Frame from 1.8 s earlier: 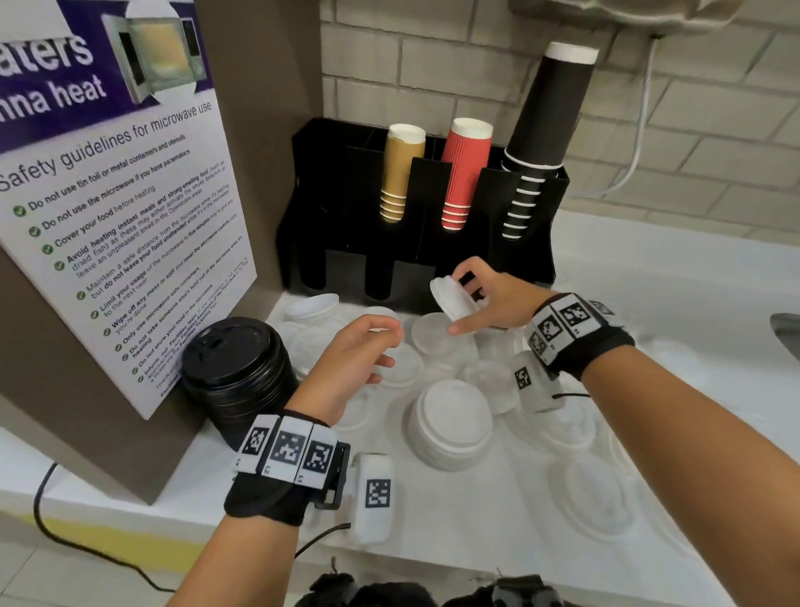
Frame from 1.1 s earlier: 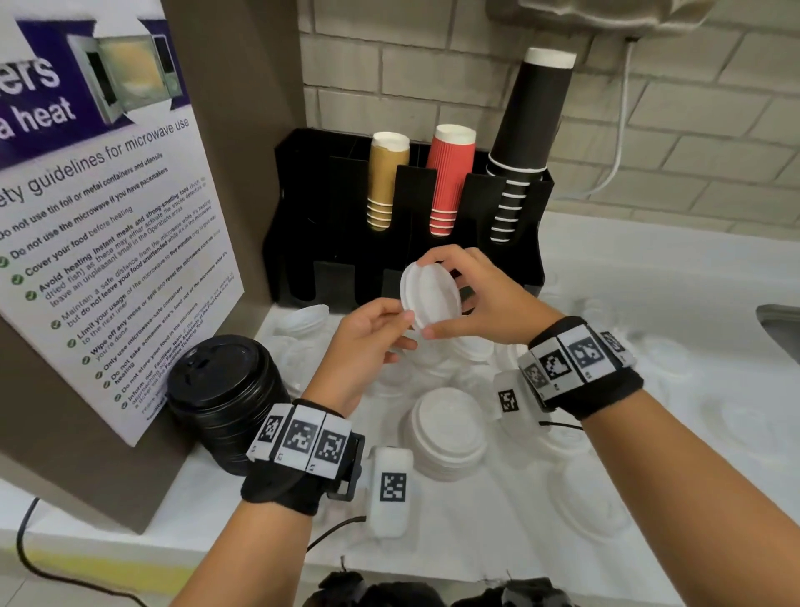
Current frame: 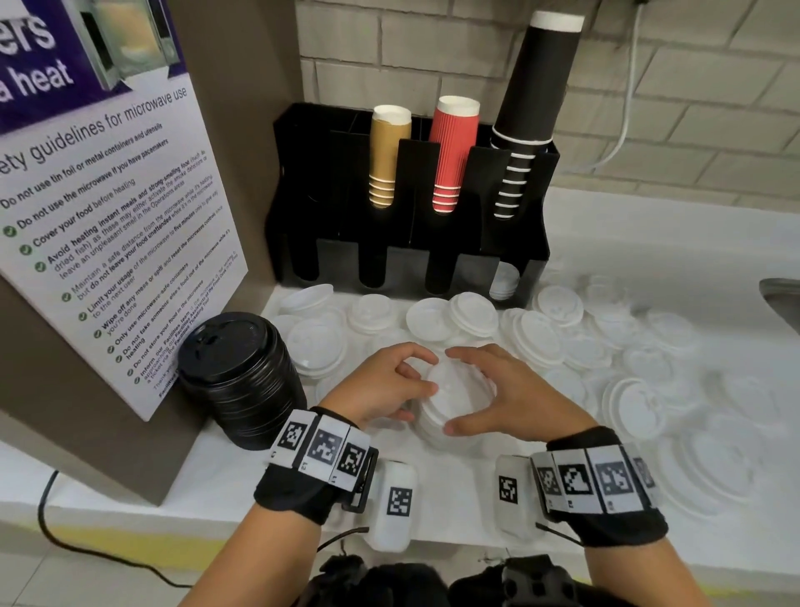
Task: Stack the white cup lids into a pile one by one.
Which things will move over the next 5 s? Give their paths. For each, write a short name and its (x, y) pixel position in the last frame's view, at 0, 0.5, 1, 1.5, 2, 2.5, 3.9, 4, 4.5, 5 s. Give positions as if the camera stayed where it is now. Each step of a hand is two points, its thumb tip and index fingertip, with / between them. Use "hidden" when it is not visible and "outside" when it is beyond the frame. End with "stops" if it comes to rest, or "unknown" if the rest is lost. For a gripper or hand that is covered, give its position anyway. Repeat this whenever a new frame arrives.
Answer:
white cup lid: (429, 319) (429, 319) (436, 328) (429, 297) (481, 333) (463, 393) (454, 394) stops
white cup lid: hidden hidden hidden hidden hidden (541, 341) (541, 341) (514, 350) (520, 382) (486, 344)
left hand: (439, 384)/(441, 361) (447, 391)/(446, 362) (449, 400)/(447, 364) (449, 419)/(445, 357) (447, 437)/(446, 359) (449, 439)/(451, 367) (451, 449)/(454, 367) (449, 450)/(452, 367) (453, 444)/(454, 363) (453, 441)/(440, 347)
right hand: (444, 432)/(442, 351) (434, 335)/(431, 326) (451, 350)/(430, 305) (436, 321)/(427, 273) (483, 350)/(480, 311) (460, 424)/(453, 370) (503, 328)/(490, 301) (515, 365)/(502, 330) (522, 408)/(506, 354) (487, 367)/(480, 312)

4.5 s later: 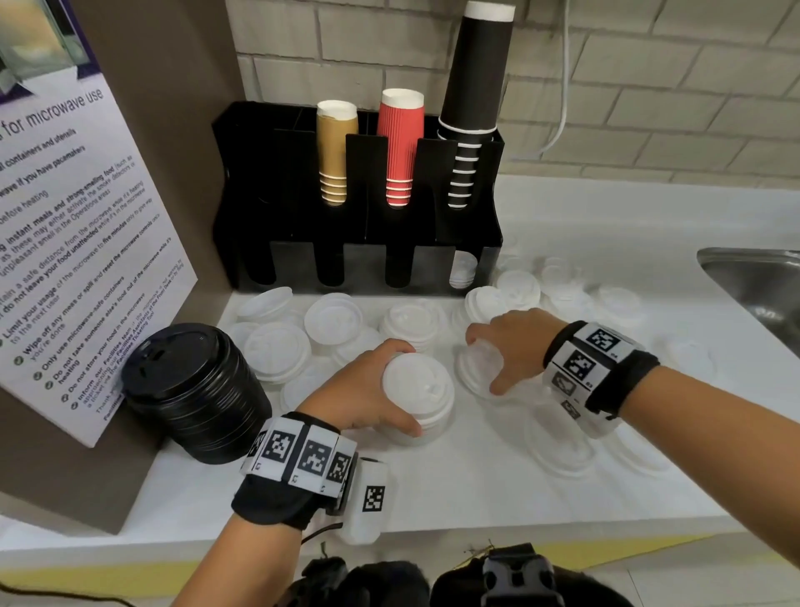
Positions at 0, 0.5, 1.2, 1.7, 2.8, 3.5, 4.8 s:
white cup lid: (481, 367) (441, 332) (415, 377) (423, 378) (423, 378) (423, 378) hidden
white cup lid: (560, 441) (560, 441) (560, 441) (560, 441) (557, 435) (530, 412) (429, 359)
left hand: (420, 433)/(417, 354) (420, 431)/(402, 340) (424, 425)/(410, 345) (417, 433)/(413, 358) (425, 420)/(420, 352) (436, 416)/(420, 344) (428, 420)/(418, 356)
right hand: (486, 392)/(468, 340) (446, 355)/(436, 301) (414, 413)/(401, 357) (403, 357)/(381, 310) (557, 452)/(535, 397) (535, 448)/(509, 384) (426, 384)/(410, 335)

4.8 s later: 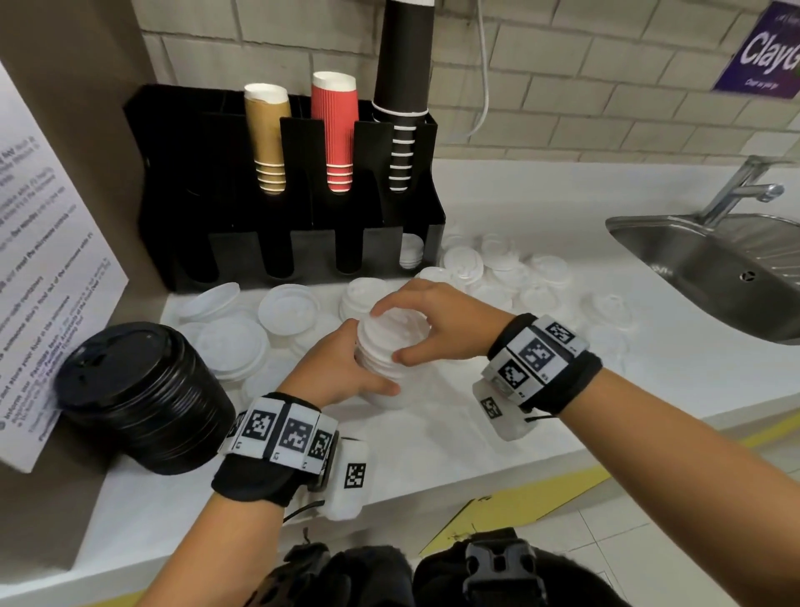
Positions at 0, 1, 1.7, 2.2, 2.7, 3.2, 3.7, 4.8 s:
white cup lid: hidden (536, 337) (493, 341) (513, 331) (524, 291) (409, 329) (401, 343) (400, 340)
white cup lid: (434, 278) (434, 278) (434, 278) (434, 278) (434, 278) (434, 278) (434, 278) (433, 241)
left hand: (398, 391)/(380, 334) (402, 383)/(389, 319) (404, 381)/(390, 318) (406, 381)/(392, 320) (403, 385)/(391, 319) (403, 389)/(386, 325) (405, 392)/(383, 321) (412, 388)/(383, 310)
right hand: (393, 356)/(371, 312) (541, 349)/(551, 311) (493, 371)/(468, 319) (524, 363)/(496, 317) (529, 317)/(505, 262) (418, 345)/(395, 305) (406, 366)/(380, 322) (424, 260)/(433, 229)

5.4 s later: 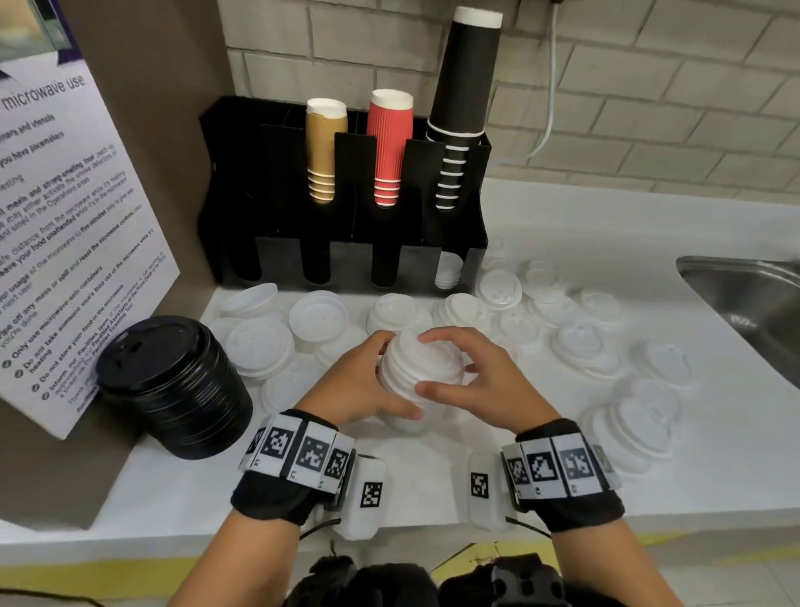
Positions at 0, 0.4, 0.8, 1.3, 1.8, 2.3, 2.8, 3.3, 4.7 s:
white cup lid: (462, 312) (462, 312) (462, 312) (453, 312) (452, 316) (441, 310) (447, 333) (426, 360) (425, 361)
white cup lid: (621, 442) (621, 442) (621, 442) (621, 442) (621, 442) (621, 442) (621, 442) (621, 442) (568, 416)
left hand: (422, 417)/(411, 344) (423, 415)/(409, 344) (420, 415)/(413, 337) (422, 413)/(413, 337) (423, 414)/(413, 338) (423, 415)/(412, 338) (425, 413)/(413, 336) (427, 412)/(396, 316) (428, 406)/(423, 335)
right hand: (418, 388)/(420, 340) (418, 406)/(410, 351) (472, 290)/(476, 276) (452, 318)/(462, 292) (455, 309)/(463, 281) (439, 317)/(438, 288) (447, 339)/(447, 311) (415, 387)/(412, 340) (544, 420)/(552, 380)

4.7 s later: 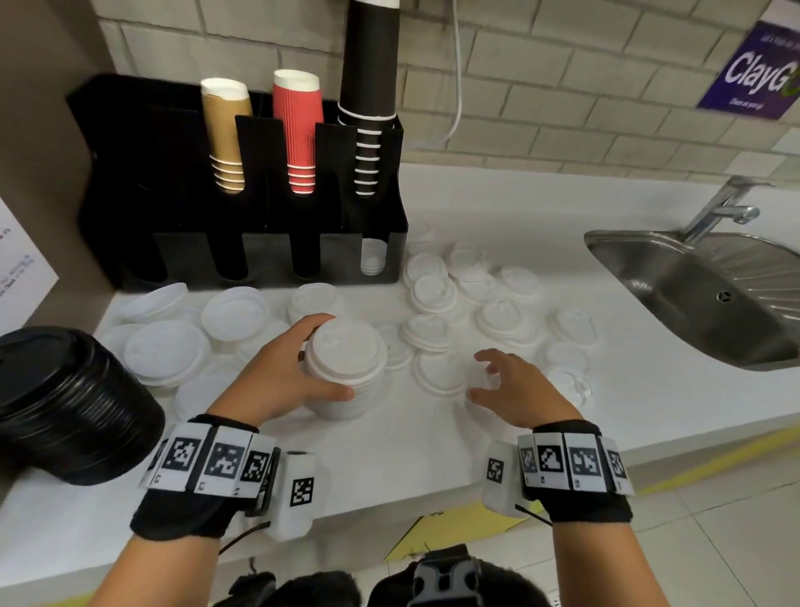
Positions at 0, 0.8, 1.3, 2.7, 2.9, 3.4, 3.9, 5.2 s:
white cup lid: (488, 386) (476, 345) (350, 340) (349, 344) (349, 344) (349, 344) (349, 344) hidden
small white cup lid: (553, 384) (553, 384) (553, 384) (529, 356) (479, 360) stops
white cup lid: (566, 359) (566, 359) (566, 359) hidden hidden (558, 363) (520, 346) (351, 338)
left hand: (353, 393)/(343, 323) (355, 390)/(342, 323) (356, 392)/(314, 295) (355, 385)/(343, 312) stops
right hand: (468, 392)/(475, 354) (468, 360)/(465, 318) (343, 358)/(335, 323) (511, 383)/(523, 326) (522, 358)/(528, 315) (563, 388)/(561, 337) (517, 361)/(523, 313) (356, 370)/(348, 320)

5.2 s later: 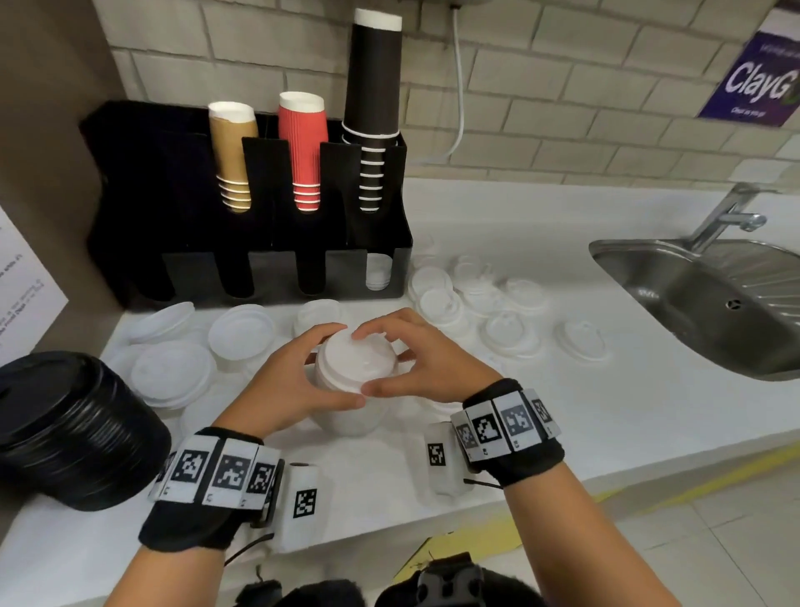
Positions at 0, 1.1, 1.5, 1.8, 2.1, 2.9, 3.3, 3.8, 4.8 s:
white cup lid: (582, 339) (568, 323) (373, 341) (356, 352) (356, 357) (359, 352) (359, 352) (359, 352) hidden
white cup lid: hidden hidden hidden hidden hidden (508, 335) (508, 335) (507, 333) (358, 351)
left hand: (363, 402)/(351, 329) (366, 407)/(350, 329) (367, 402)/(346, 323) (365, 407)/(330, 310) (367, 408)/(347, 317) (362, 397)/(355, 327) (364, 396)/(356, 326) (367, 396)/(356, 325) (365, 400)/(337, 316)
right hand: (363, 389)/(353, 338) (549, 323)/(577, 303) (376, 360)/(370, 320) (350, 380)/(337, 337) (348, 384)/(337, 340) (499, 323)/(510, 320) (559, 297)/(566, 304) (506, 358)/(497, 318) (365, 379)/(329, 334)

